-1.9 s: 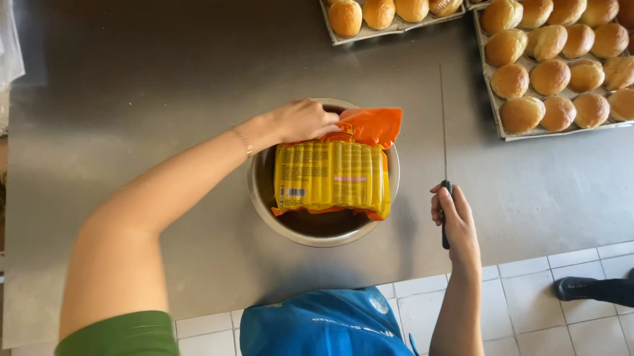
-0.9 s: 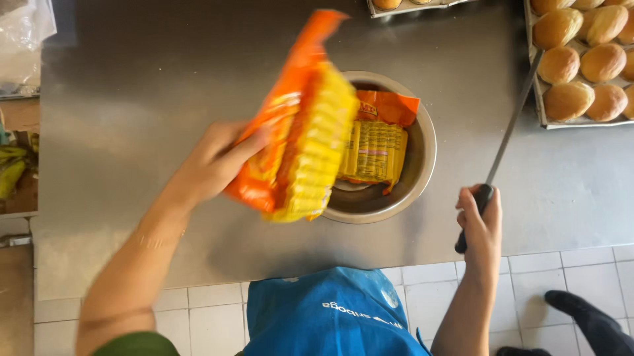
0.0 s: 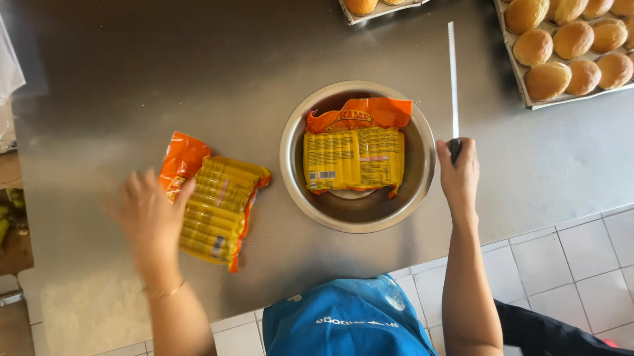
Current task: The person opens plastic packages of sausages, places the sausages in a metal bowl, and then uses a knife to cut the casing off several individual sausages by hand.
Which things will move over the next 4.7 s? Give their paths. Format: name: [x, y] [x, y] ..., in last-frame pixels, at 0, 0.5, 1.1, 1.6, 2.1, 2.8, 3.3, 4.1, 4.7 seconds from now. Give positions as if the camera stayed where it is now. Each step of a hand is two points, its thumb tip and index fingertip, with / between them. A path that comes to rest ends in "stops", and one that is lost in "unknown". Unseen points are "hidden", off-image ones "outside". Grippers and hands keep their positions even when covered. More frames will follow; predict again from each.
orange and yellow sausage package: [356, 148] [353, 150] [318, 141] [321, 150] [305, 146] [311, 148] [333, 151] [344, 150] [338, 147]
serrated knife with black handle: [455, 114] [472, 166] [416, 207] [401, 183] [387, 214] [374, 203] [366, 189] [366, 214] [365, 203]
left hand: [194, 182]/[154, 183] [339, 128]/[331, 100] [311, 115]/[291, 133] [319, 115]/[326, 125] [299, 126]/[299, 121] [309, 157]/[296, 165] [312, 158]/[304, 164] [320, 166]/[314, 174] [325, 155]/[327, 162]
right hand: [443, 143]/[451, 149] [476, 191]/[465, 184] [459, 239]/[454, 232] [427, 224]/[428, 223] [427, 233]/[426, 222] [395, 208]/[394, 192] [376, 195]/[376, 177] [374, 224]/[380, 207] [375, 214]/[383, 198]

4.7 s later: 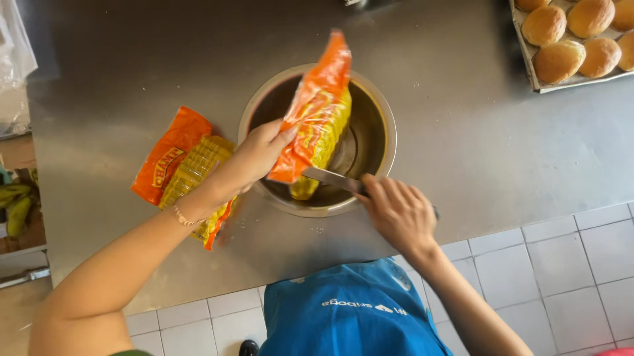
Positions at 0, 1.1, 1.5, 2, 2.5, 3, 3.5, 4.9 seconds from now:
serrated knife with black handle: [347, 183] [345, 175] [341, 175] [316, 161] [345, 181] [352, 185] [348, 177] [317, 152]
left hand: [305, 133]/[310, 141] [287, 137]/[286, 143] [305, 145]/[294, 155] [317, 135]/[315, 140] [302, 170]/[298, 154] [287, 137]/[287, 126] [301, 143]/[301, 127] [322, 121]/[322, 107]
right hand: [357, 194]/[366, 179] [363, 190]/[371, 174] [355, 187]/[364, 172] [336, 171]/[342, 157] [360, 195]/[369, 181] [366, 195]/[372, 180] [364, 190]/[371, 175] [335, 162]/[349, 152]

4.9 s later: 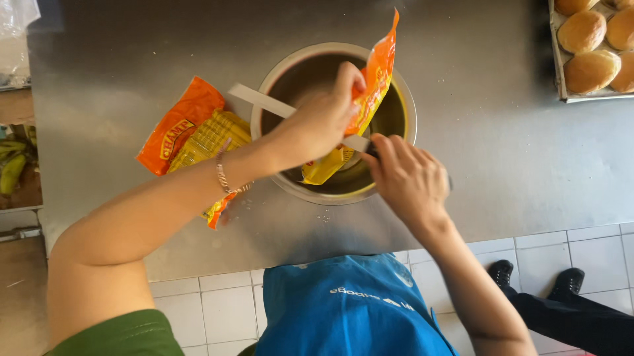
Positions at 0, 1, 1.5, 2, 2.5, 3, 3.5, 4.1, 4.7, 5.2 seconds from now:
orange and yellow sausage package: [362, 109] [351, 114] [341, 107] [330, 96] [331, 89] [334, 91] [343, 103] [338, 110] [343, 107] [340, 99]
serrated knife with black handle: [347, 139] [351, 119] [398, 139] [443, 164] [467, 139] [473, 142] stops
left hand: [354, 107]/[356, 92] [368, 97]/[379, 73] [332, 87]/[343, 61] [325, 51]/[329, 30] [321, 38]/[328, 24] [318, 97]/[315, 60] [314, 116]/[314, 96] [308, 120]/[308, 103] [318, 99]/[321, 93] [304, 126]/[295, 76]
right hand: [361, 152]/[376, 143] [364, 130]/[377, 122] [405, 150]/[418, 146] [479, 191]/[483, 188] [473, 154]/[498, 143] [340, 107]/[350, 109] [358, 115]/[369, 121] [367, 119]/[377, 104] [362, 110]/[370, 110] [363, 117]/[373, 99]

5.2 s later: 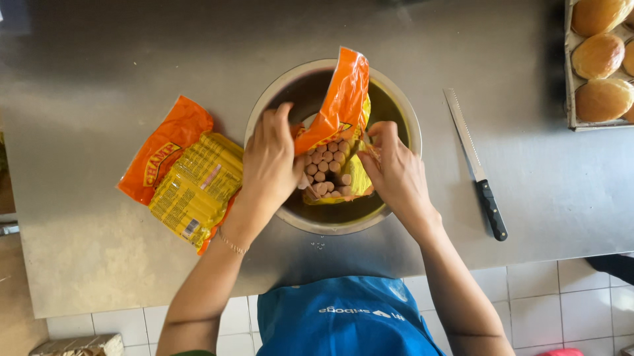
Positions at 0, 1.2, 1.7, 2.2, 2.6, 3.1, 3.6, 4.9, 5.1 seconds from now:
orange and yellow sausage package: [337, 133] hidden hidden [489, 135] [391, 137] [387, 142] [396, 144] [408, 144] [394, 144]
left hand: [297, 159]/[287, 108] [310, 148]/[311, 144] [312, 141]/[319, 135] [284, 132]/[288, 124] [267, 154]/[277, 138] [296, 155]/[294, 161] [294, 159]/[293, 154] [286, 173]/[282, 171] [266, 192]/[268, 188]

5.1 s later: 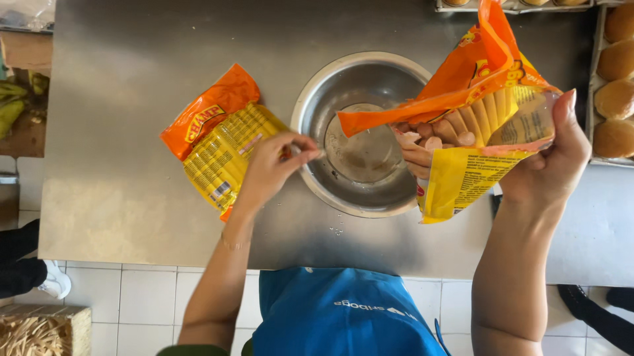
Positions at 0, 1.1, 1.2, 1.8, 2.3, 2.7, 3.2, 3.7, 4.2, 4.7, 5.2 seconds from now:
orange and yellow sausage package: [224, 142] [209, 108] [190, 82] [159, 67] stops
orange and yellow sausage package: [468, 117] [399, 113] [379, 121] [194, 192] [204, 181] [213, 179] [192, 181] [216, 188] [231, 188] [227, 194] [225, 199]
left hand: [319, 156]/[318, 154] [255, 161]/[256, 156] [237, 136]/[239, 133] [110, 169]/[110, 166] [218, 206]/[215, 205] [222, 193]/[207, 180] [196, 184]/[157, 171] [193, 189]/[160, 152] [189, 209]/[171, 171] [194, 177]/[182, 159] [195, 196]/[188, 192]
right hand: [570, 94]/[548, 148] [491, 79]/[472, 137] [473, 87]/[454, 145] [219, 167]/[237, 196] [227, 179]/[249, 184] [236, 183]/[247, 191] [213, 185]/[202, 174] [212, 172]/[212, 173] [245, 152]/[239, 152] [195, 177]/[175, 164] [206, 166]/[205, 164]

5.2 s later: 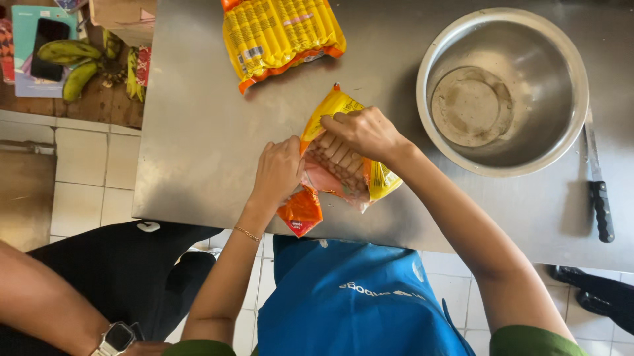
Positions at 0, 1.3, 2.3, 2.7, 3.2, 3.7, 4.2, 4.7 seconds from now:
orange and yellow sausage package: [339, 163] [370, 167] [371, 167] [364, 166] [356, 177] stops
left hand: [302, 160]/[298, 155] [383, 155]/[400, 123] [417, 131]/[415, 92] [400, 129]/[405, 120] [401, 141]/[413, 132] [389, 126]/[391, 123] [402, 129]/[394, 123] [403, 122]/[394, 113]
right hand: [331, 126]/[328, 124] [426, 147]/[419, 136] [413, 155]/[427, 146] [416, 148]/[426, 133] [409, 156]/[412, 146] [415, 140]/[416, 136] [381, 159]/[413, 149] [392, 166]/[419, 157]

